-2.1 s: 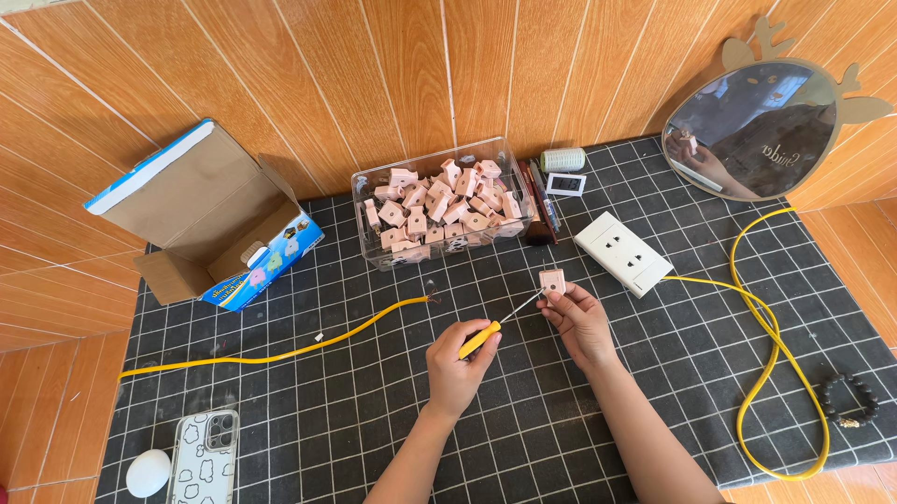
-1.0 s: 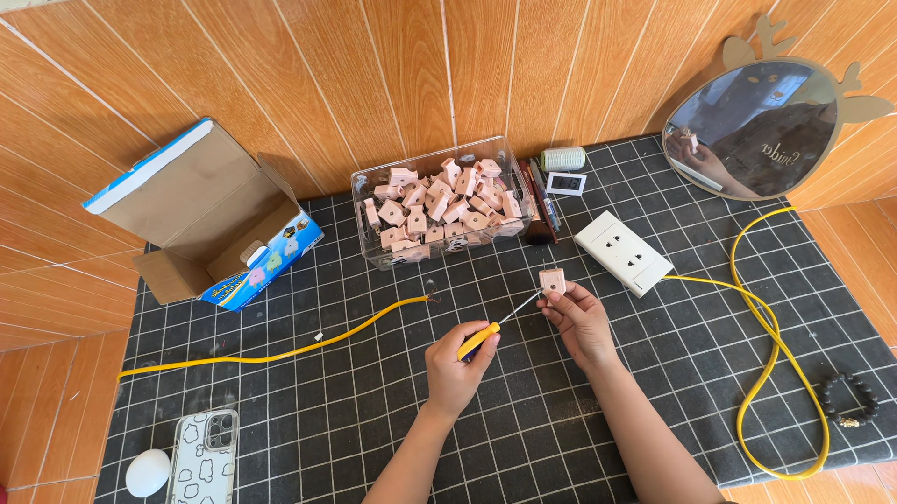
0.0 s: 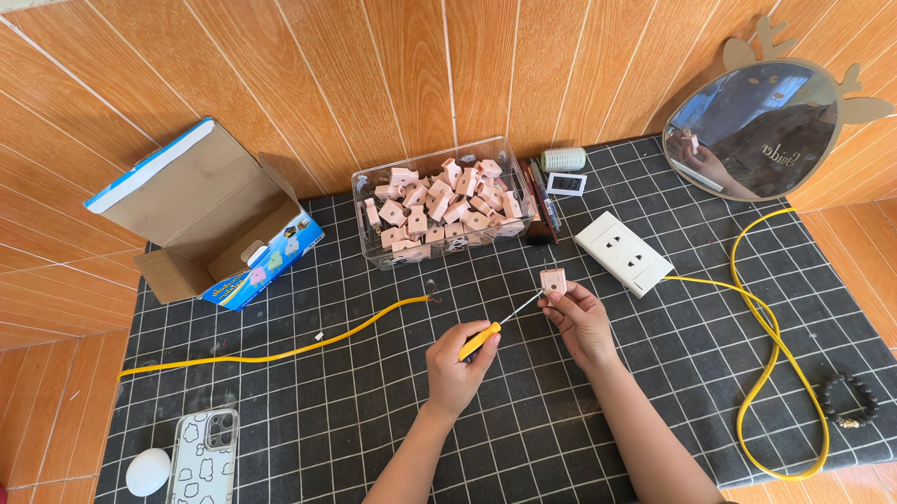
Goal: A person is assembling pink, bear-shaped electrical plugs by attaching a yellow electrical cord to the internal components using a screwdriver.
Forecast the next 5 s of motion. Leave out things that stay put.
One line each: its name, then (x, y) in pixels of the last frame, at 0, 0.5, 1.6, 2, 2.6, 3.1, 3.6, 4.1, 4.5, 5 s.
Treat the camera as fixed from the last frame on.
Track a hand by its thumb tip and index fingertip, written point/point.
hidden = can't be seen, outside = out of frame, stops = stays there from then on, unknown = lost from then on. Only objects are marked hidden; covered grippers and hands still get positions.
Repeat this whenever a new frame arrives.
pink plug: (552, 283) (553, 282) (552, 283) (546, 286) (542, 288) (550, 295) (547, 298) (549, 295) (542, 297) (423, 308)
left hand: (497, 337)/(491, 325) (496, 338)/(491, 325) (499, 339)/(492, 331) (496, 338)/(490, 330) (493, 334)/(490, 329) (495, 331)/(495, 317) (496, 337)/(508, 330) (504, 337)/(508, 324) (492, 338)/(490, 321) (428, 321)/(420, 314)
right hand: (552, 294)/(551, 285) (552, 294)/(550, 288) (551, 296)/(552, 287) (546, 299)/(546, 289) (540, 304)/(547, 292) (539, 306)/(555, 296) (537, 309)/(551, 297) (540, 307)/(552, 292) (527, 310)/(537, 294) (493, 356)/(492, 326)

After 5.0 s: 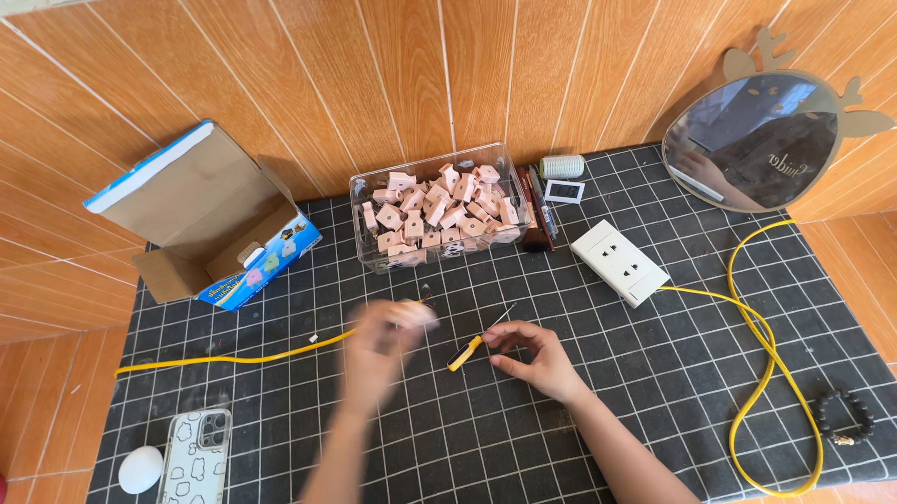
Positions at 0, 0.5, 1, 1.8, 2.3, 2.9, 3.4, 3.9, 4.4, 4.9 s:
pink plug: (413, 315) (220, 221) (282, 258) hidden hidden (319, 225) stops
blue cardboard box: (216, 227) (216, 227) (236, 260) (271, 282) (260, 272) (251, 253) (260, 239) stops
left hand: (421, 326)/(413, 320) (227, 227)/(209, 227) (289, 266)/(274, 261) (317, 247)/(304, 230) (305, 270)/(308, 248) (226, 239)/(228, 221) (238, 230)/(244, 211) (274, 237)/(264, 200) (430, 230)/(431, 222) (487, 223)/(503, 212)
right hand: (487, 363)/(486, 332) (487, 358)/(483, 341) (487, 356)/(482, 345) stops

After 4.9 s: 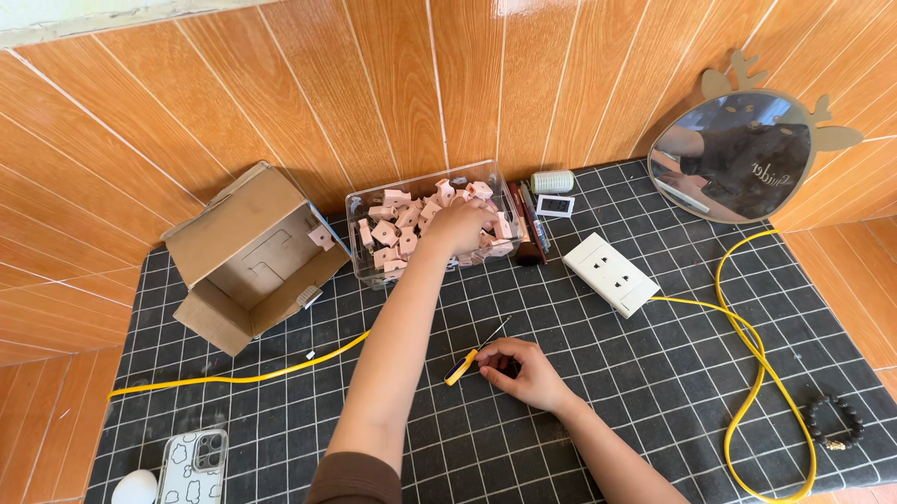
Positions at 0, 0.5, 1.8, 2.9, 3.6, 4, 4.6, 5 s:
yellow-handled screwdriver: (469, 358) (469, 358) (440, 331) (473, 348) (470, 344) (469, 349) stops
pink plug: hidden (486, 196) (538, 315) (535, 314) (528, 313) stops
left hand: (480, 237)/(495, 226) (486, 216)/(486, 208) (424, 349)/(430, 331) (473, 356)/(474, 343) (463, 351)/(471, 342) (457, 346)/(469, 346) (462, 351)/(470, 348) (448, 343)/(468, 348)
right hand: (481, 370)/(476, 364) (481, 368)/(475, 359) (553, 312)/(533, 290) (550, 316)/(530, 292) (531, 327)/(530, 298) (532, 330)/(533, 300) (524, 332)/(527, 301) (524, 336)/(526, 302)

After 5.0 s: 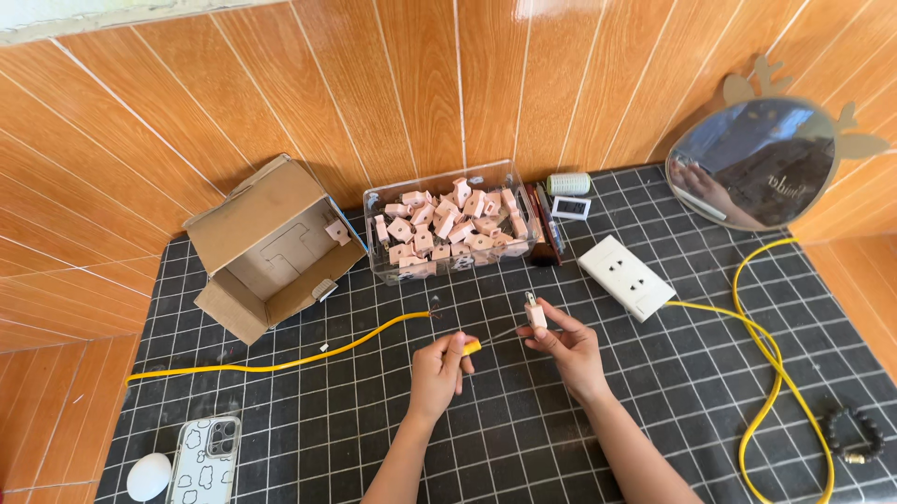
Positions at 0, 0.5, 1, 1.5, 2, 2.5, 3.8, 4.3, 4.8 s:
yellow-handled screwdriver: (474, 346) (473, 347) (477, 345) (475, 342) (474, 341) (476, 342) (466, 339) (459, 335) (458, 333)
pink plug: (537, 316) (534, 316) (537, 311) (538, 312) (536, 313) (535, 313) (540, 312) (541, 313) (589, 305)
left hand: (459, 337)/(479, 343) (466, 341)/(479, 343) (480, 352)/(482, 327) (477, 348)/(479, 331) (472, 344)/(476, 334) (468, 341)/(475, 335) (458, 332)/(467, 337) (447, 330)/(458, 331) (447, 329)/(458, 331)
right hand: (535, 333)/(537, 300) (535, 331)/(535, 299) (537, 328)/(539, 296) (539, 325)/(540, 295) (538, 324)/(537, 297) (538, 324)/(537, 298) (537, 326)/(547, 299) (553, 310)/(538, 306) (583, 314)/(584, 291)

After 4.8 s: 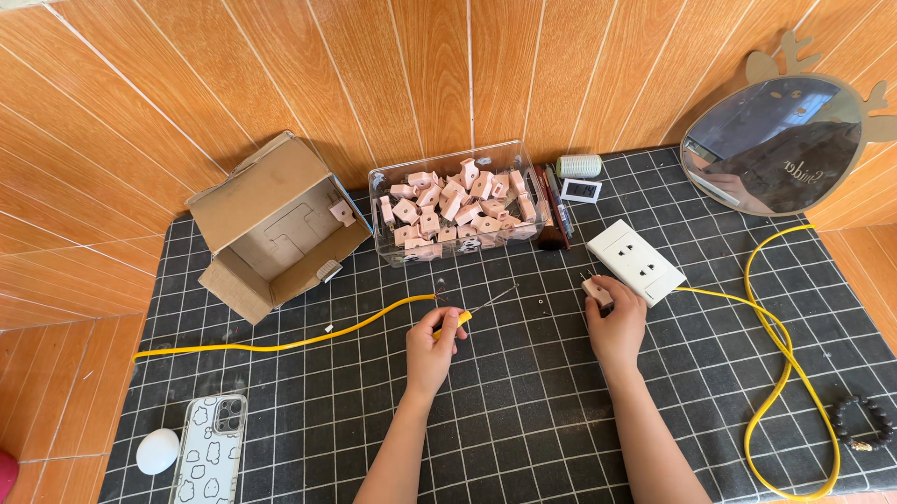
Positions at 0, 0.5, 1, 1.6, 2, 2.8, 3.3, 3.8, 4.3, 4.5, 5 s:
right hand: (590, 301)/(593, 277) (532, 323)/(527, 301) (504, 337)/(498, 303) (519, 330)/(515, 309) (541, 320)/(529, 309) (555, 310)/(545, 302) (562, 311)/(549, 302) (546, 315)/(537, 293) (552, 317)/(548, 297) (559, 311)/(558, 296) (590, 300)/(602, 281)

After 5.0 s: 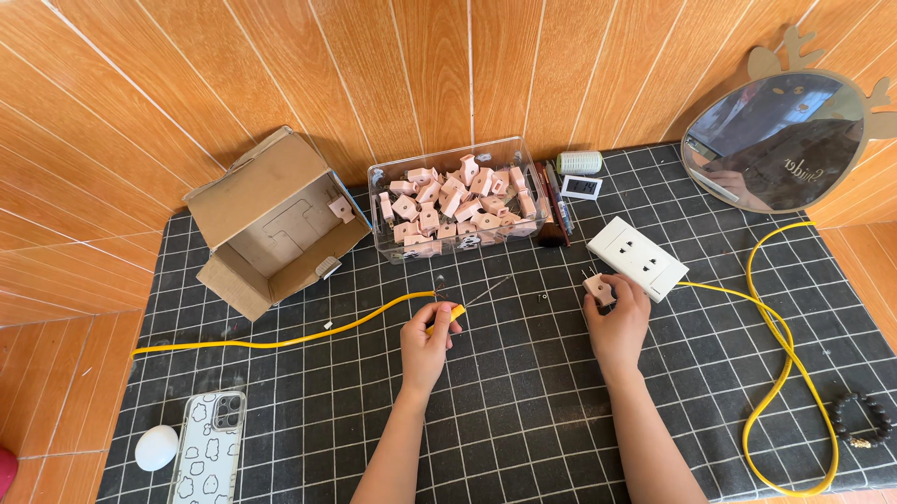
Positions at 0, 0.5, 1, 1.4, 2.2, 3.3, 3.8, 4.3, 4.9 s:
yellow-handled screwdriver: (458, 311) (463, 324) (476, 344) (462, 339) (470, 340) (467, 335) stops
pink plug: (598, 288) (532, 312) (508, 338) (511, 337) (519, 325) (515, 325) (509, 333) (585, 290) (588, 292)
pink plug cover half: hidden hidden hidden (491, 321) (454, 309) stops
left hand: (446, 306)/(458, 308) (484, 333)/(484, 307) (502, 350)/(500, 321) (493, 341)/(483, 314) (494, 330)/(499, 311) (495, 331)/(496, 318) stops
right hand: (592, 296)/(604, 277) (528, 331)/(537, 282) (513, 357)/(510, 298) (514, 356)/(510, 298) (517, 341)/(527, 288) (511, 343)/(514, 305) (508, 348)/(503, 319) (578, 298)/(581, 285) (502, 350)/(496, 330)

